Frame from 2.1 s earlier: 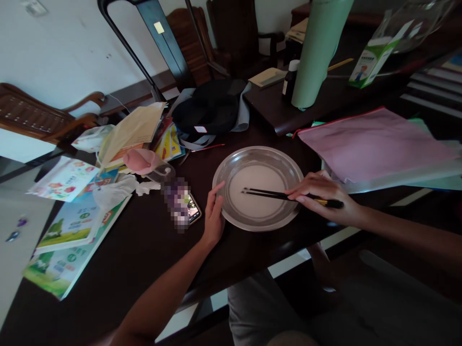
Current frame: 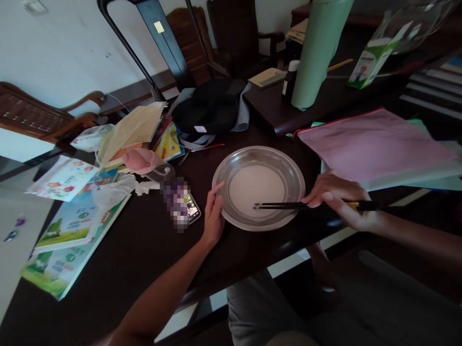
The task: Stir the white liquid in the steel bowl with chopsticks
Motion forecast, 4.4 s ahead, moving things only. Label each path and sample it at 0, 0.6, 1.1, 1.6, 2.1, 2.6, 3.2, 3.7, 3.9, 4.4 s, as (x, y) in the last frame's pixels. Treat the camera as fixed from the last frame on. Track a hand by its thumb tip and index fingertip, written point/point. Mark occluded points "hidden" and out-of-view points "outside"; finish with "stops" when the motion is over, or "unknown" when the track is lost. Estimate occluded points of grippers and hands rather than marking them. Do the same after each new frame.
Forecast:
pair of black chopsticks: (315, 206) (322, 197) (293, 191) (307, 204) (314, 190) (290, 198) (310, 204) (301, 189) (321, 198) (289, 191)
right hand: (321, 195)/(310, 209) (328, 188)/(315, 203) (296, 194)/(290, 196) (311, 197)/(302, 206) (316, 184)/(307, 194) (294, 199)/(289, 202) (317, 194)/(307, 206) (304, 187)/(298, 194) (328, 187)/(315, 203) (293, 192)/(287, 195)

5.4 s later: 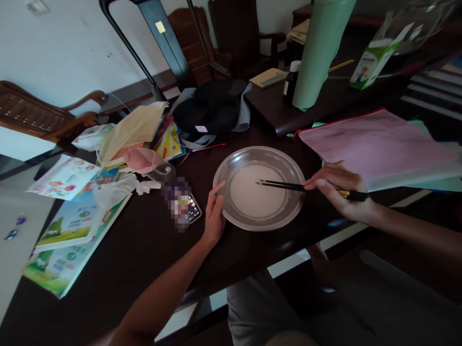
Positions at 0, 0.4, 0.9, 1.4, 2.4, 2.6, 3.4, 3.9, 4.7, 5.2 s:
pair of black chopsticks: (312, 188) (296, 201) (315, 194) (290, 192) (301, 188) (316, 197) (319, 199) (290, 190) (290, 190) (297, 205)
right hand: (315, 183)/(306, 193) (300, 199)/(294, 205) (319, 187)/(310, 198) (293, 195)/(288, 196) (303, 186)/(296, 191) (324, 186)/(312, 201) (326, 188)/(314, 204) (292, 192)/(286, 194) (293, 193)/(287, 195) (300, 201)/(294, 208)

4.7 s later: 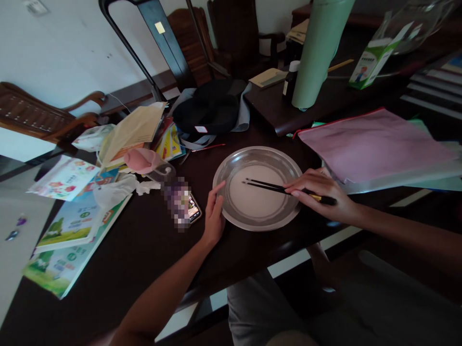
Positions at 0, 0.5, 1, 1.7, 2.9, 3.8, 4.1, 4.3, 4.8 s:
pair of black chopsticks: (289, 190) (296, 205) (316, 194) (301, 188) (302, 206) (291, 198) (308, 187) (324, 198) (293, 188)
right hand: (293, 193)/(287, 195) (300, 201)/(294, 207) (320, 186)/(308, 199) (304, 185)/(297, 193) (306, 200)/(299, 208) (294, 197)/(289, 202) (310, 182)/(304, 192) (329, 187)/(320, 203) (295, 188)/(291, 192)

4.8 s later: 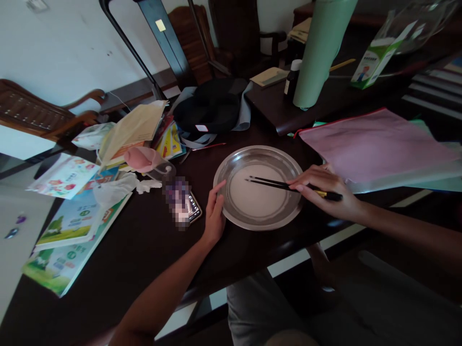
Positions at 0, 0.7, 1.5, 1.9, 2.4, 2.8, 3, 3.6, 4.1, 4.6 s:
pair of black chopsticks: (294, 187) (287, 195) (289, 193) (323, 195) (294, 187) (315, 204) (288, 199) (307, 206) (314, 192) (287, 198)
right hand: (296, 187)/(292, 192) (292, 196)/(287, 200) (292, 194)/(286, 197) (329, 184)/(318, 201) (296, 188)/(291, 192) (321, 195)/(310, 207) (293, 199)/(288, 203) (313, 200)/(305, 210) (318, 186)/(310, 197) (292, 199)/(288, 202)

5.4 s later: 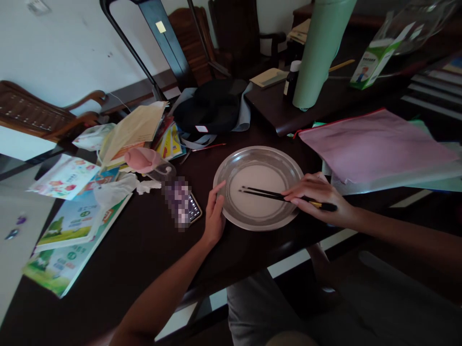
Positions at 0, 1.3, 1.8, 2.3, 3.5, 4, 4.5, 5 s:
pair of black chopsticks: (287, 198) (319, 202) (297, 190) (296, 203) (308, 189) (290, 201) (323, 199) (290, 190)
right hand: (292, 199)/(288, 203) (327, 194)/(315, 208) (300, 190)/(294, 194) (301, 201)/(296, 207) (310, 187)/(303, 195) (294, 201)/(291, 205) (329, 189)/(316, 204) (294, 191)/(288, 194)

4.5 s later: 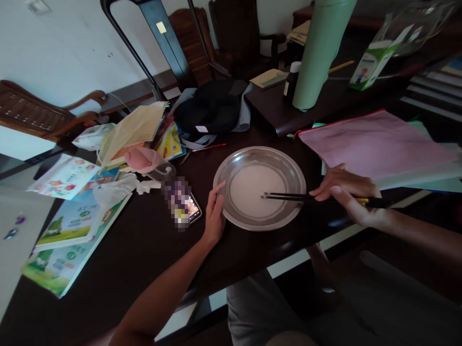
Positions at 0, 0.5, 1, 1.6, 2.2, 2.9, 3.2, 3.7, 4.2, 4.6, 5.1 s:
pair of black chopsticks: (323, 199) (290, 190) (307, 204) (322, 195) (298, 187) (293, 189) (323, 196) (295, 187) (291, 200) (314, 188) (291, 193)
left hand: (221, 195)/(224, 184) (221, 195)/(224, 184) (221, 195)/(224, 184) (222, 195)/(224, 184) (221, 195)/(224, 184) (221, 195)/(224, 184) (221, 195)/(224, 184) (221, 194)/(224, 184) (221, 194)/(224, 184) (221, 195)/(224, 183) (221, 195)/(214, 178)
right hand: (328, 189)/(316, 204) (294, 191)/(288, 194) (311, 198)/(304, 208) (326, 186)/(316, 200) (300, 188)/(295, 193) (296, 192)/(288, 194) (327, 186)/(314, 201) (298, 187)/(293, 191) (297, 199)/(291, 203) (319, 180)/(310, 192) (294, 194)/(289, 197)

